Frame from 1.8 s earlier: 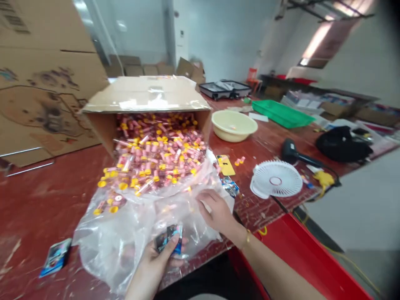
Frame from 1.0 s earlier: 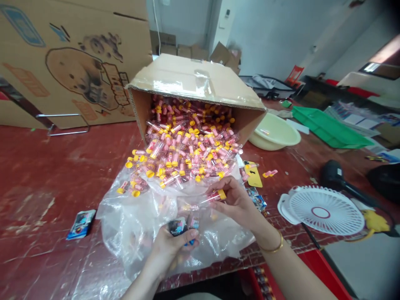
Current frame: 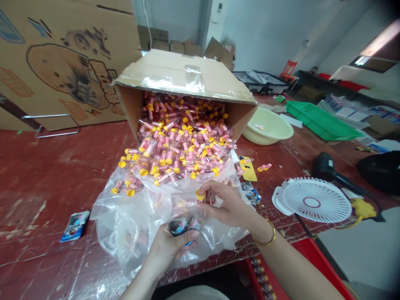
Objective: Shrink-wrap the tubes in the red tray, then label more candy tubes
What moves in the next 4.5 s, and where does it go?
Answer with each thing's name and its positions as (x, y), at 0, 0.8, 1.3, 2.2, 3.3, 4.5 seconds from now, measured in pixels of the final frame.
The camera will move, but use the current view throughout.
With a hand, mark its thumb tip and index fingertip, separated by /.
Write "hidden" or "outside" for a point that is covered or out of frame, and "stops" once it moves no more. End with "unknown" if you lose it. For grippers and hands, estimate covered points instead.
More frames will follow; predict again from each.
stack of blue label sleeves: (182, 228) (186, 226) (200, 237) (217, 254) (174, 229) (186, 222)
yellow-capped candy tube: (198, 207) (204, 224) (220, 235) hidden hidden hidden
yellow-capped candy tube: hidden hidden hidden hidden (202, 193) (200, 225)
left hand: (200, 232)/(195, 227) (203, 223)/(204, 217) (219, 237)/(216, 232) (230, 254)/(224, 252) (191, 227)/(188, 225) (203, 216)/(204, 213)
right hand: (201, 206)/(201, 198) (192, 243)/(203, 213) (227, 239)/(230, 229) unknown

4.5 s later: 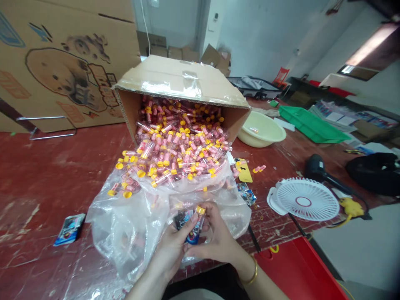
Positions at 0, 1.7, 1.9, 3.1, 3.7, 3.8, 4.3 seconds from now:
stack of blue label sleeves: (183, 222) (203, 228) (197, 229) (180, 229) (181, 230) (180, 224) (187, 222)
yellow-capped candy tube: (196, 224) (265, 264) hidden hidden hidden hidden hidden
yellow-capped candy tube: hidden hidden hidden (202, 198) (193, 215) (194, 224) (202, 228)
left hand: (200, 215)/(201, 213) (217, 228)/(211, 222) (210, 230)/(206, 225) (197, 233)/(189, 240) (196, 224)/(195, 226) (198, 220)/(199, 221) (206, 220)/(208, 219)
right hand: (189, 249)/(198, 213) (276, 260)/(277, 262) (279, 261)/(286, 263) (203, 202)/(212, 191) (193, 226)/(196, 208) (190, 255)/(194, 213) (192, 251)/(199, 214)

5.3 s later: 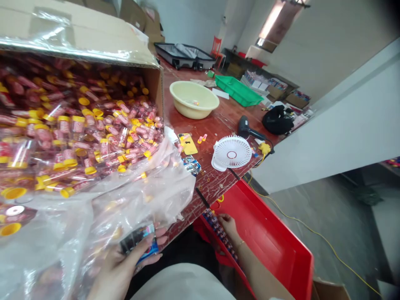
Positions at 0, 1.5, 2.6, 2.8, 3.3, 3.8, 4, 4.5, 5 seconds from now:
stack of blue label sleeves: (139, 242) (65, 265) (93, 248) (118, 243) (132, 239) (113, 241) (85, 256) (80, 251) (91, 242)
yellow-capped candy tube: hidden (69, 223) (122, 235) (150, 228) (220, 225) hidden hidden hidden hidden
yellow-capped candy tube: hidden hidden hidden hidden hidden hidden hidden (129, 182) (106, 208)
left hand: (155, 235)/(156, 226) (96, 248)/(91, 254) (120, 239)/(128, 229) (134, 237)/(139, 226) (147, 234)/(149, 228) (127, 234)/(132, 234) (103, 245)/(109, 241) (94, 242)/(105, 237) (112, 239)/(113, 234)
right hand: (219, 212)/(218, 213) (85, 221)/(70, 214) (110, 273)/(121, 224) (162, 224)/(167, 215) (223, 214)/(222, 216) (193, 198)/(192, 194) (127, 165)/(120, 164) (135, 180)/(134, 182) (109, 216)/(111, 193)

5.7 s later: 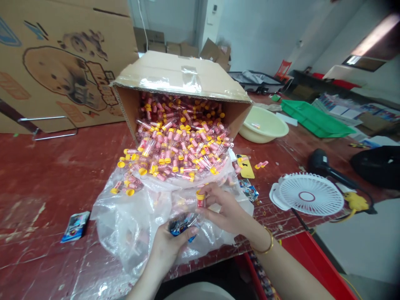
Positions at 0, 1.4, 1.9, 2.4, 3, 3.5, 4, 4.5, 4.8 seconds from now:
stack of blue label sleeves: (183, 226) (196, 222) (200, 222) (199, 223) (214, 231) (226, 256) (182, 226) (178, 223) (181, 223)
yellow-capped candy tube: (200, 206) (214, 225) (218, 226) (219, 226) (277, 279) hidden hidden hidden hidden
left hand: (198, 227)/(192, 223) (213, 226)/(210, 219) (218, 226)/(215, 219) (218, 227)/(214, 220) (231, 232)/(220, 219) (231, 251)/(237, 244) (192, 225)/(191, 223) (191, 218)/(190, 220) (199, 227)/(192, 228)
right hand: (199, 211)/(199, 196) (204, 254)/(218, 219) (206, 249)/(217, 213) (210, 244)/(218, 216) (283, 266)/(282, 268) (284, 255)/(281, 248) (189, 171)/(182, 169) (201, 195)/(203, 184) (203, 199)/(200, 189)

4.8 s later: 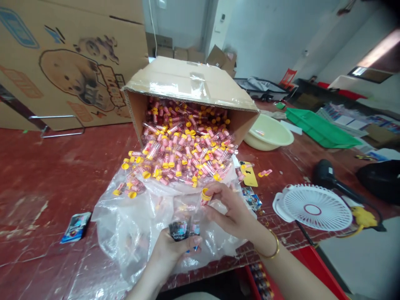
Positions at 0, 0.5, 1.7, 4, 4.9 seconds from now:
stack of blue label sleeves: (184, 231) (185, 234) (187, 233) hidden (178, 238)
yellow-capped candy tube: (202, 204) (200, 209) (203, 213) hidden hidden
right hand: (208, 208)/(206, 198) (202, 207)/(204, 198) (205, 216)/(205, 206) (297, 281)/(299, 278) (211, 207)/(215, 193)

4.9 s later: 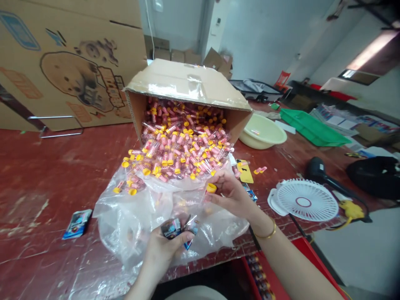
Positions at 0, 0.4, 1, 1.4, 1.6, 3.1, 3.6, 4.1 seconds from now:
stack of blue label sleeves: (178, 228) (182, 227) (188, 232) (191, 232) (188, 230) (196, 230) (220, 248) (213, 243)
yellow-capped candy tube: (207, 197) (202, 206) (209, 201) (205, 212) (202, 220) (215, 229) outside hidden
left hand: (193, 231)/(187, 220) (197, 229)/(191, 223) (203, 231)/(199, 232) (206, 233)/(199, 236) (205, 224)/(204, 228) (216, 232)/(213, 232) (233, 250)/(227, 238) (225, 240)/(222, 237)
right hand: (208, 197)/(212, 185) (204, 197)/(209, 193) (207, 197)/(212, 194) (204, 211)/(209, 206) (203, 209)/(208, 206) (210, 245)/(216, 223) (300, 291)/(298, 294) (291, 280)/(292, 271)

